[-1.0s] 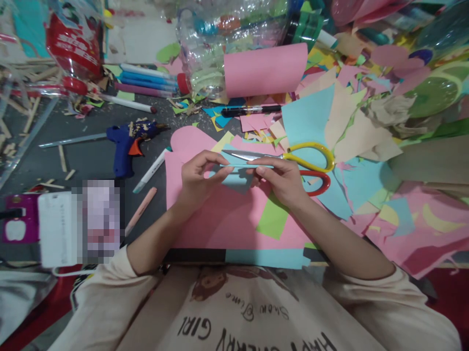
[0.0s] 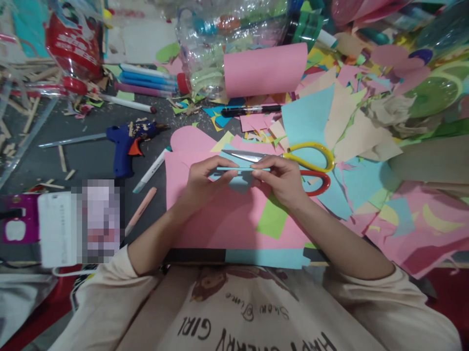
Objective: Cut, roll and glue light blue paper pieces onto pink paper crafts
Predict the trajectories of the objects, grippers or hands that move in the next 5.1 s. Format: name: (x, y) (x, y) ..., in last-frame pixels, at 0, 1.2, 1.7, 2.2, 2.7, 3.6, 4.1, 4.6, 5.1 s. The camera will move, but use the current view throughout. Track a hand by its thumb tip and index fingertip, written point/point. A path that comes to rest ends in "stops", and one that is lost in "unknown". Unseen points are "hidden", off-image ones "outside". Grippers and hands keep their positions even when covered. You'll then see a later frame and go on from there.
thin rolled light blue paper stick: (240, 170) (254, 139) (252, 136) stops
light blue paper rectangle: (238, 179) (238, 179) (236, 171) (237, 170) (240, 172) (242, 186) stops
left hand: (242, 174)/(236, 172) (199, 141)/(215, 142) (226, 167)/(232, 142) (222, 165)/(224, 154) (226, 162)/(214, 160) (237, 167)/(243, 165) (239, 167)/(241, 166) (238, 171)/(241, 167) (242, 173)/(242, 174)
right hand: (252, 172)/(253, 172) (271, 151)/(271, 148) (250, 174)/(240, 175) (254, 169)/(245, 165) (252, 169)/(252, 146) (247, 173)/(242, 171) (252, 172)/(236, 169) (247, 173)/(241, 171) (247, 176)/(244, 175)

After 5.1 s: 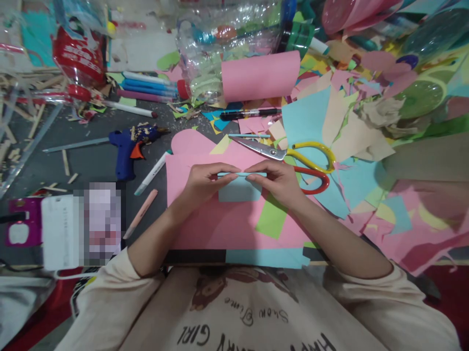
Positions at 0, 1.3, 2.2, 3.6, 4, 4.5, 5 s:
left hand: (241, 174)/(240, 175) (239, 176)/(239, 172) (230, 168)/(227, 165) (236, 171)/(239, 172) (235, 172)/(238, 169) stops
right hand: (245, 177)/(243, 176) (247, 174)/(245, 174) (248, 170)/(248, 172) (246, 172)/(247, 174) (247, 171)/(248, 172) (249, 171)/(248, 171) (249, 170)/(249, 167)

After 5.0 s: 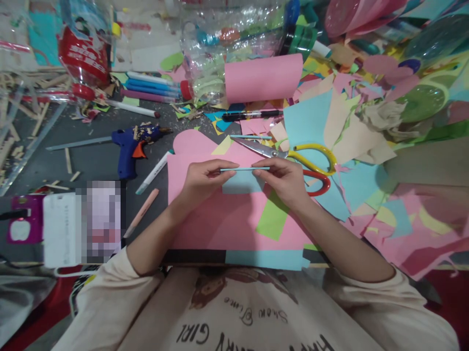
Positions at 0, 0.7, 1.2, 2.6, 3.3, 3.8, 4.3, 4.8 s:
light blue paper rectangle: (244, 179) (243, 183) (241, 185) (244, 178) (243, 186) stops
left hand: (237, 171)/(237, 169) (240, 173)/(238, 169) (236, 170)/(240, 172) (235, 168)/(235, 166) (244, 179)/(243, 179) (244, 178)/(238, 184) (243, 179)/(238, 183) (240, 175)/(237, 178)
right hand: (251, 171)/(250, 168) (250, 173)/(250, 174) (248, 174)/(250, 176) (252, 169)/(253, 167) (244, 179)/(244, 181) (243, 178)/(246, 186) (244, 179)/(245, 185) (245, 177)/(243, 180)

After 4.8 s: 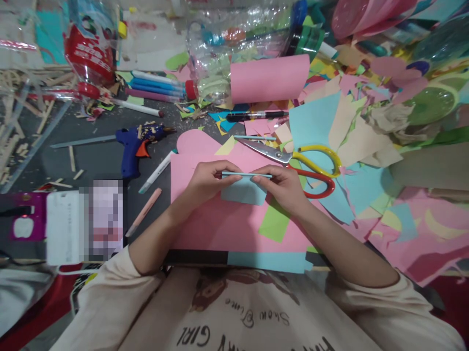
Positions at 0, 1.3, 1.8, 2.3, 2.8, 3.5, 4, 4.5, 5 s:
left hand: (244, 176)/(240, 178) (245, 176)/(245, 179) (246, 176)/(247, 173) (246, 179)/(248, 176) (248, 176)/(248, 176) (248, 178)/(249, 175) (249, 177)/(248, 181) stops
right hand: (248, 178)/(247, 181) (250, 180)/(246, 183) (249, 176)/(246, 178) (249, 176)/(254, 187) (248, 176)/(252, 184) (248, 177)/(250, 187) stops

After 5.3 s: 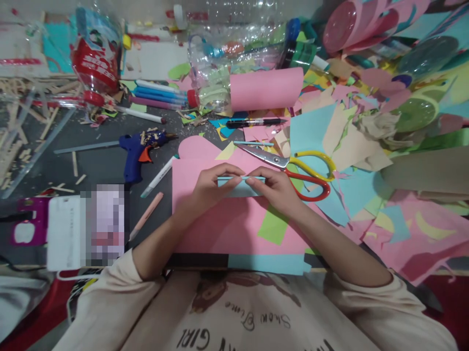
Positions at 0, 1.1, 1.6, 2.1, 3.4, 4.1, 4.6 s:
left hand: (245, 178)/(242, 179) (244, 182)/(243, 181) (244, 183)/(244, 182) (246, 175)/(241, 176) (252, 181)/(238, 184) (248, 208)/(255, 160) (243, 204)/(255, 168)
right hand: (243, 179)/(245, 186) (246, 177)/(244, 184) (245, 177)/(245, 187) (244, 177)/(246, 180) (234, 195)/(242, 195) (236, 191)/(246, 190) (239, 191)/(245, 187)

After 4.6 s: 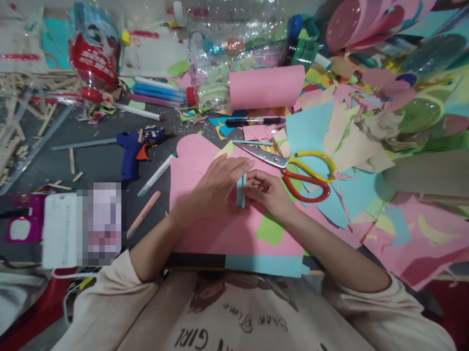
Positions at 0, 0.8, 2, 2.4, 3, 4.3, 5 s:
light blue paper rectangle: (241, 189) (253, 175) (263, 161) (264, 159) (263, 159) (253, 170) (246, 179)
blue hot glue gun: (136, 145) (136, 145) (155, 131) (198, 153) (202, 158) (201, 156) (192, 152)
left hand: (241, 204)/(254, 168) (196, 168)/(198, 159) (173, 160)/(152, 137) (198, 171)/(190, 152) (197, 173)/(194, 152) (193, 171)/(194, 158) (188, 169)/(187, 154)
right hand: (236, 191)/(243, 187) (251, 177)/(255, 178) (265, 161)/(269, 165) (265, 159)/(271, 164) (265, 160)/(271, 163) (252, 173)/(259, 175) (241, 184)/(251, 185)

